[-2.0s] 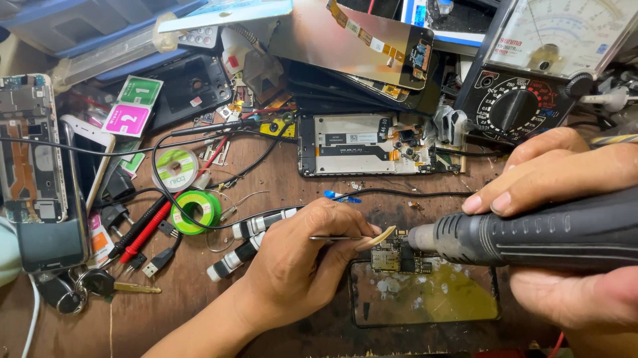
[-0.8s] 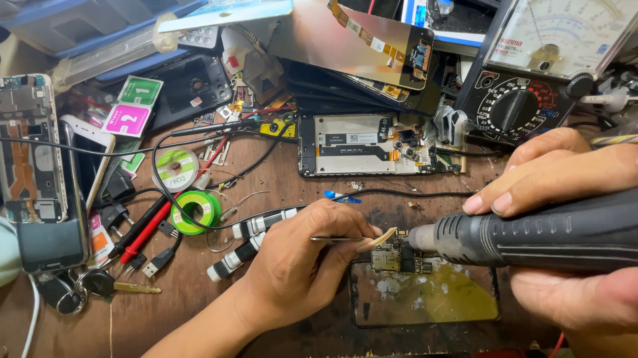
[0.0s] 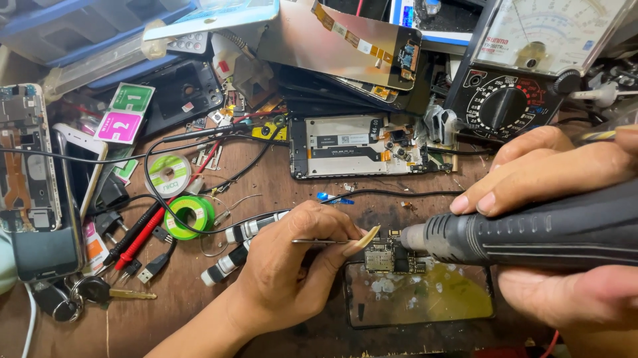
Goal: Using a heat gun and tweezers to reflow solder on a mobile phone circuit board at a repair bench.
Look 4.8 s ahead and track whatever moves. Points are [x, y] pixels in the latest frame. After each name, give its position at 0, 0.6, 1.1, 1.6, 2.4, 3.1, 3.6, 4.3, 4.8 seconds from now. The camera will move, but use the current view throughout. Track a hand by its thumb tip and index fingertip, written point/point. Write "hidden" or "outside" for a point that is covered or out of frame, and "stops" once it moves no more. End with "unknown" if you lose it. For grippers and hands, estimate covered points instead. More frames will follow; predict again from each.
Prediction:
black heat gun: [528, 235] [584, 237] [550, 223] [517, 223] [616, 225] [587, 224] stops
left hand: [349, 243]/[344, 235] [356, 241]/[347, 236] [340, 234]/[339, 235] [336, 236]/[341, 234] [353, 243]/[348, 237] [353, 246]/[349, 239] stops
right hand: outside/[590, 135] outside/[600, 150] outside/[619, 128] [626, 268]/[545, 172] outside/[540, 183] outside/[555, 152] outside/[578, 145] outside/[587, 143] outside/[592, 141]

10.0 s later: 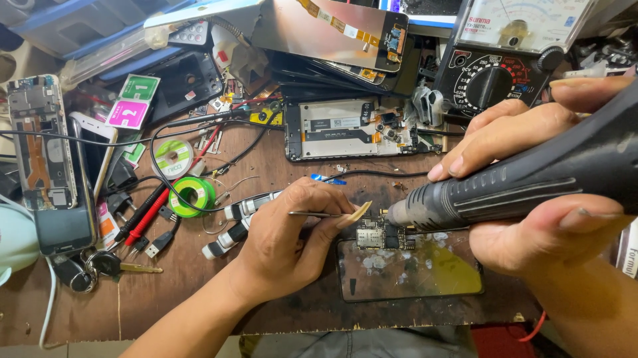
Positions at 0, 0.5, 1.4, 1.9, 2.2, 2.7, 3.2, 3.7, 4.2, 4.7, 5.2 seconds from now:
black heat gun: [527, 178] [527, 178] [516, 184] [504, 191] [501, 195] [483, 202] [481, 203] [483, 205] [492, 204] [503, 204] [498, 203]
metal tweezers with wooden stick: [336, 215] [336, 215] [332, 215] [335, 217] [333, 216] [330, 216] [337, 220] [341, 226] stops
left hand: [341, 216]/[337, 208] [341, 216]/[337, 208] [339, 216]/[333, 208] [338, 218]/[335, 210] [335, 216]/[333, 211] [331, 216]/[329, 210] [336, 218]/[335, 213] [342, 224]/[341, 218] stops
right hand: [586, 207]/[558, 101] [582, 208]/[556, 109] [592, 216]/[547, 107] [593, 224]/[536, 107] [592, 231]/[551, 106] [577, 232]/[489, 173] [579, 238]/[495, 176] [577, 245]/[485, 175] [590, 250]/[529, 130] [602, 243]/[572, 102] [599, 250]/[567, 103]

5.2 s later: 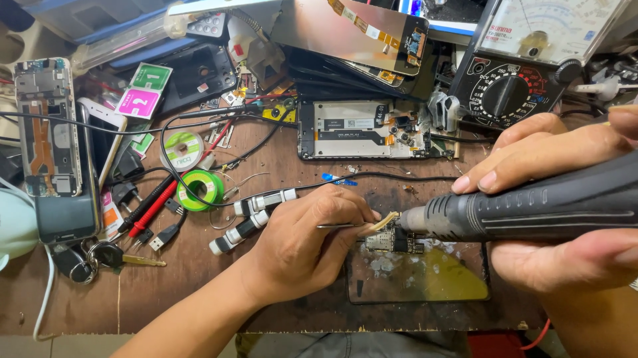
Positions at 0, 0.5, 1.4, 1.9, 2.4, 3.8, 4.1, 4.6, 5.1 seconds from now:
black heat gun: [527, 210] [526, 209] [526, 209] [526, 209] [526, 209] [630, 191] outside outside [636, 195]
metal tweezers with wooden stick: [363, 226] [363, 225] [359, 224] [363, 224] [361, 223] [330, 213] [338, 216] [348, 218] [352, 220]
left hand: [360, 224]/[360, 220] [359, 223]/[361, 219] [357, 221]/[358, 218] [358, 223]/[359, 219] [357, 222]/[359, 218] [339, 211]/[334, 207] [348, 215]/[339, 210] [357, 216]/[351, 215] [361, 218]/[355, 216]
right hand: outside/[600, 114] [637, 263]/[590, 116] [636, 263]/[595, 107] outside/[599, 109] [636, 261]/[599, 106] outside/[604, 122] outside/[556, 144] outside/[557, 138] outside/[590, 126]

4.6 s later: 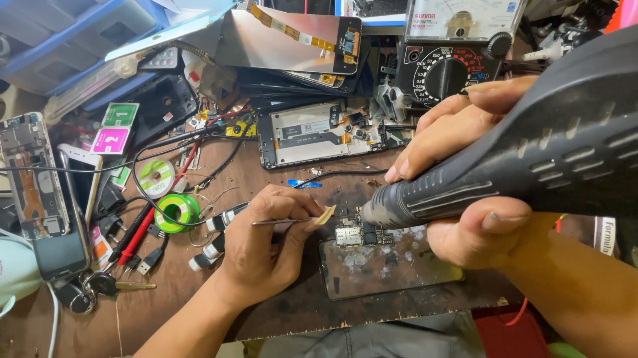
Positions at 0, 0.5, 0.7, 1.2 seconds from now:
right hand: [508, 216]/[452, 120] [509, 217]/[472, 106] [508, 219]/[470, 105] [505, 219]/[465, 110]

